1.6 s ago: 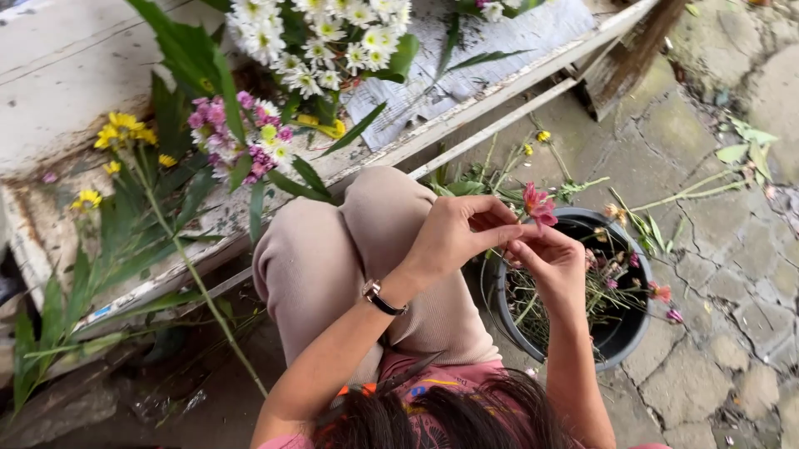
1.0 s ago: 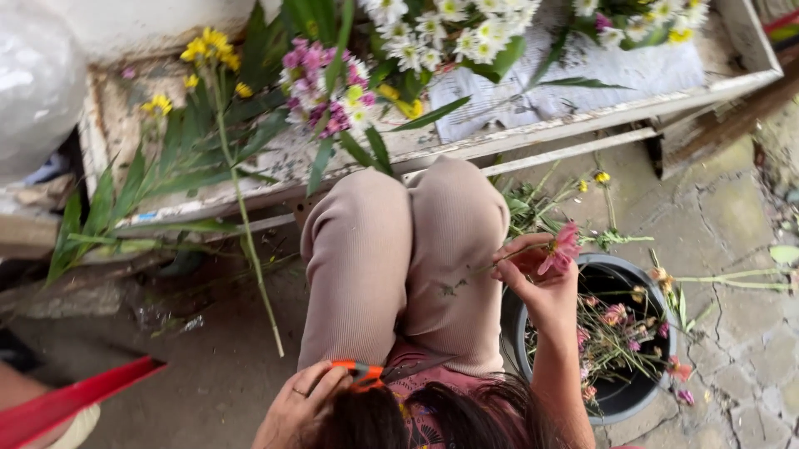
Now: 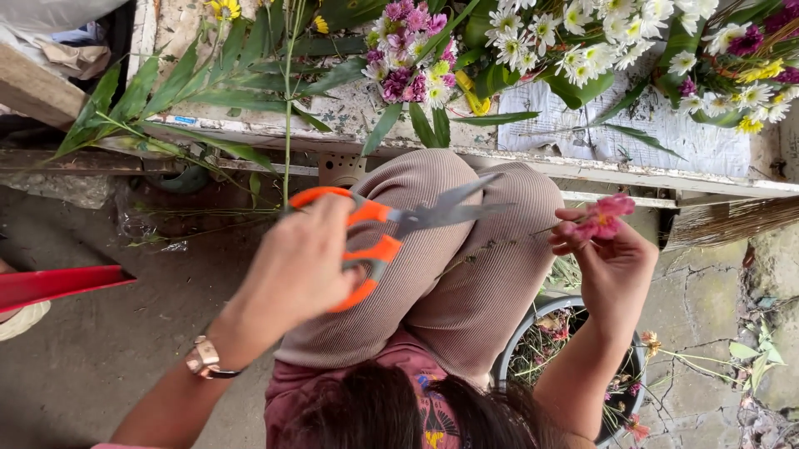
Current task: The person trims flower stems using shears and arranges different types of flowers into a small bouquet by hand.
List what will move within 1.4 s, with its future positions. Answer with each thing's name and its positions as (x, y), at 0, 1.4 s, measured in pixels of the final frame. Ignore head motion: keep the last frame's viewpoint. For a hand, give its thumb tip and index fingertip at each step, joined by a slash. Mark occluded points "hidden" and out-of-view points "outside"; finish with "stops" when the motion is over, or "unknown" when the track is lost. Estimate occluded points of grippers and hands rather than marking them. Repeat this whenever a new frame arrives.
orange-handled scissors: (390, 227) (424, 254)
coral-pink flower with thin stem: (604, 217) (566, 221)
left hand: (356, 264)/(348, 216) (378, 287)/(374, 262)
right hand: (562, 228)/(563, 217) (534, 219)/(534, 218)

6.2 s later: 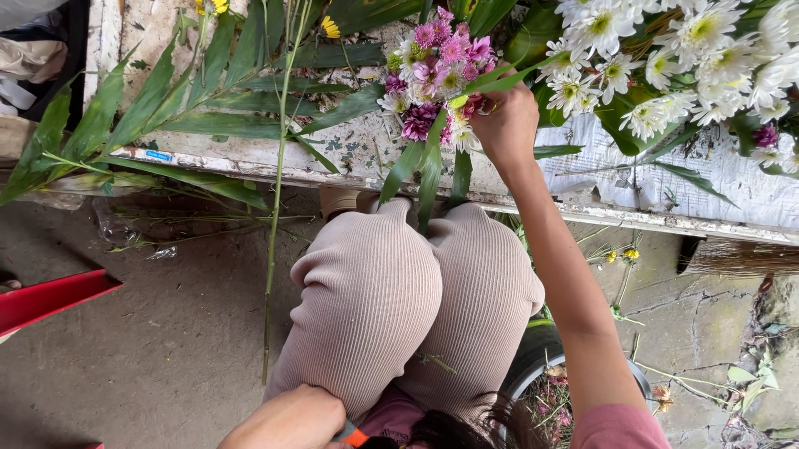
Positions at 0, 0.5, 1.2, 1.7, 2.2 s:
orange-handled scissors: hidden hidden (363, 446) outside (349, 440)
coral-pink flower with thin stem: (477, 106) (488, 119) stops
right hand: (478, 102)/(466, 92) (502, 147)/(510, 125) (581, 317)/(577, 291) (486, 412)/(491, 401) outside

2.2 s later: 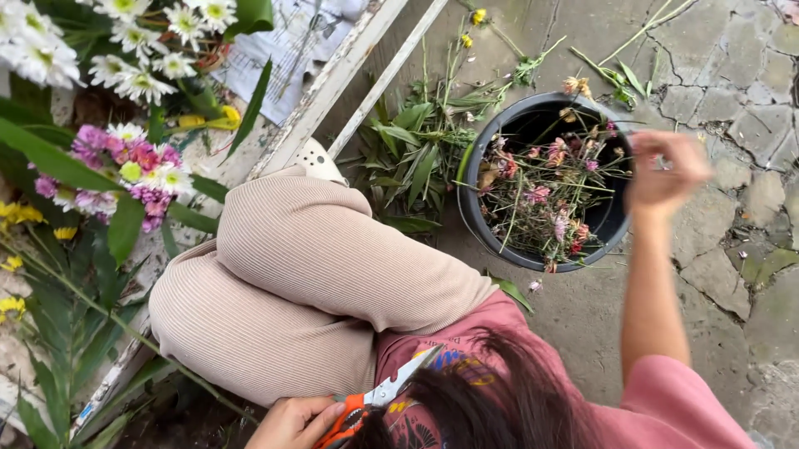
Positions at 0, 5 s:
right hand: (649, 125)/(640, 131) (563, 156)/(568, 156)

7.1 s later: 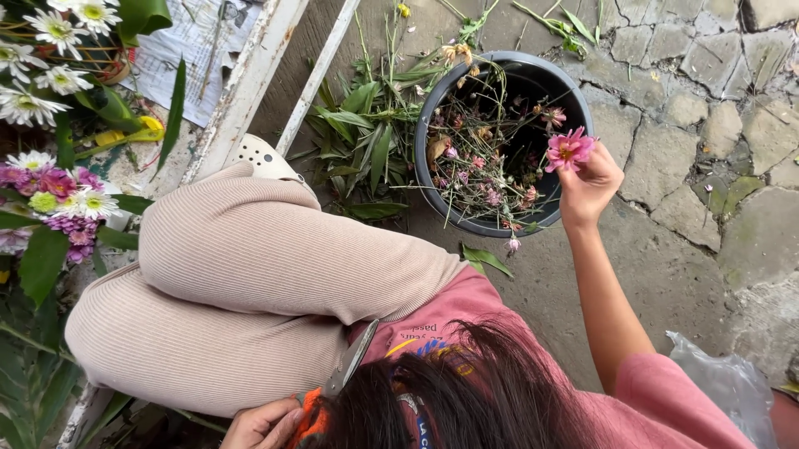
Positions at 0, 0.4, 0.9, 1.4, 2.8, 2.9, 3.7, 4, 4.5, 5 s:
orange-handled scissors: (327, 389) (361, 353) (379, 259) (408, 229) outside outside hidden hidden hidden hidden
pink-magenta flower: (569, 151) (521, 96) (558, 137) (562, 151) (81, 448) (59, 433) outside outside hidden hidden
left hand: (301, 411)/(292, 434) (356, 387)/(342, 366) (346, 316)/(319, 268) (353, 241)/(362, 235) (88, 442)/outside (44, 435)/(24, 441) outside outside outside outside/(4, 183)
right hand: (552, 151)/(560, 153) (483, 127)/(479, 118) (506, 158)/(516, 145) (517, 167)/(526, 146) (81, 410)/(75, 406) (61, 391)/(59, 387) (126, 354)/(112, 344) (123, 359)/(107, 345) (109, 366)/(88, 354) (107, 364)/(90, 351)

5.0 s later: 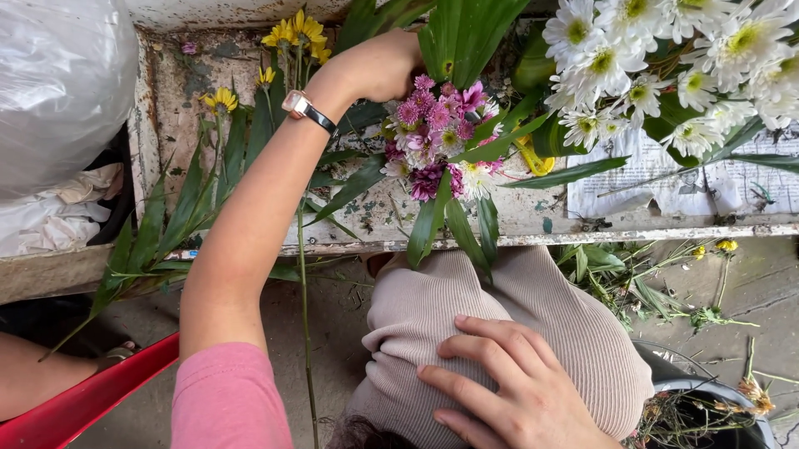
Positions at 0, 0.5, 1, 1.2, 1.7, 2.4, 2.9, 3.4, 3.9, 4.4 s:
pink-magenta flower: hidden hidden hidden hidden hidden hidden hidden hidden (349, 53) (379, 191)
left hand: (390, 76)/(433, 76) (394, 74)/(428, 79) (397, 78)/(439, 60) (403, 78)/(456, 50) (397, 74)/(445, 54) (395, 87)/(443, 73) (393, 93)/(437, 58) (389, 93)/(437, 70) (363, 58)/(357, 53) (391, 197)/(384, 179)
right hand: (432, 408)/(425, 371) (433, 409)/(425, 371) (433, 410)/(426, 373) (432, 410)/(425, 373) (433, 409)/(424, 370) (431, 409)/(422, 370) (432, 408)/(422, 370) (433, 408)/(424, 368) (434, 403)/(425, 365) (442, 395)/(428, 351)

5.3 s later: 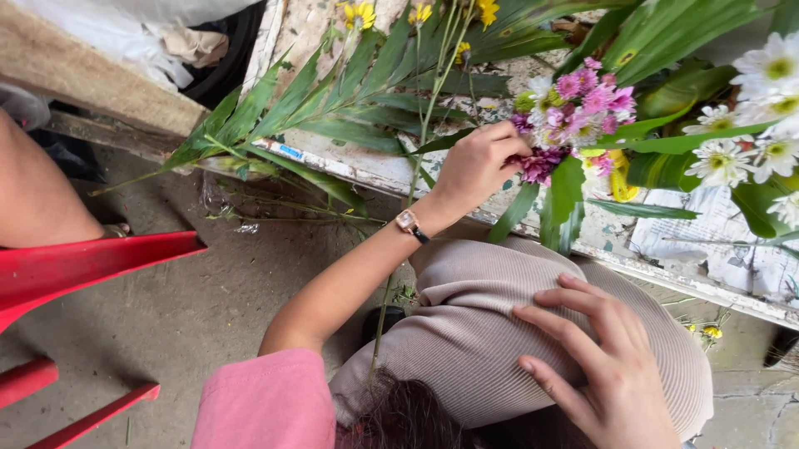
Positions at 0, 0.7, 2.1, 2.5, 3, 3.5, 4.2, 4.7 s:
left hand: (523, 164)/(526, 156) (518, 168)/(518, 156) (488, 190)/(494, 151) (477, 200)/(522, 156) (449, 207)/(511, 149) (526, 171)/(537, 153) (489, 128)/(502, 114) (390, 108)/(395, 94)
right hand: (522, 362)/(520, 313) (521, 367)/(520, 314) (526, 375)/(524, 318) (528, 380)/(524, 327) (547, 391)/(542, 342) outside/(761, 371) outside/(779, 383) (601, 338)/(603, 337)

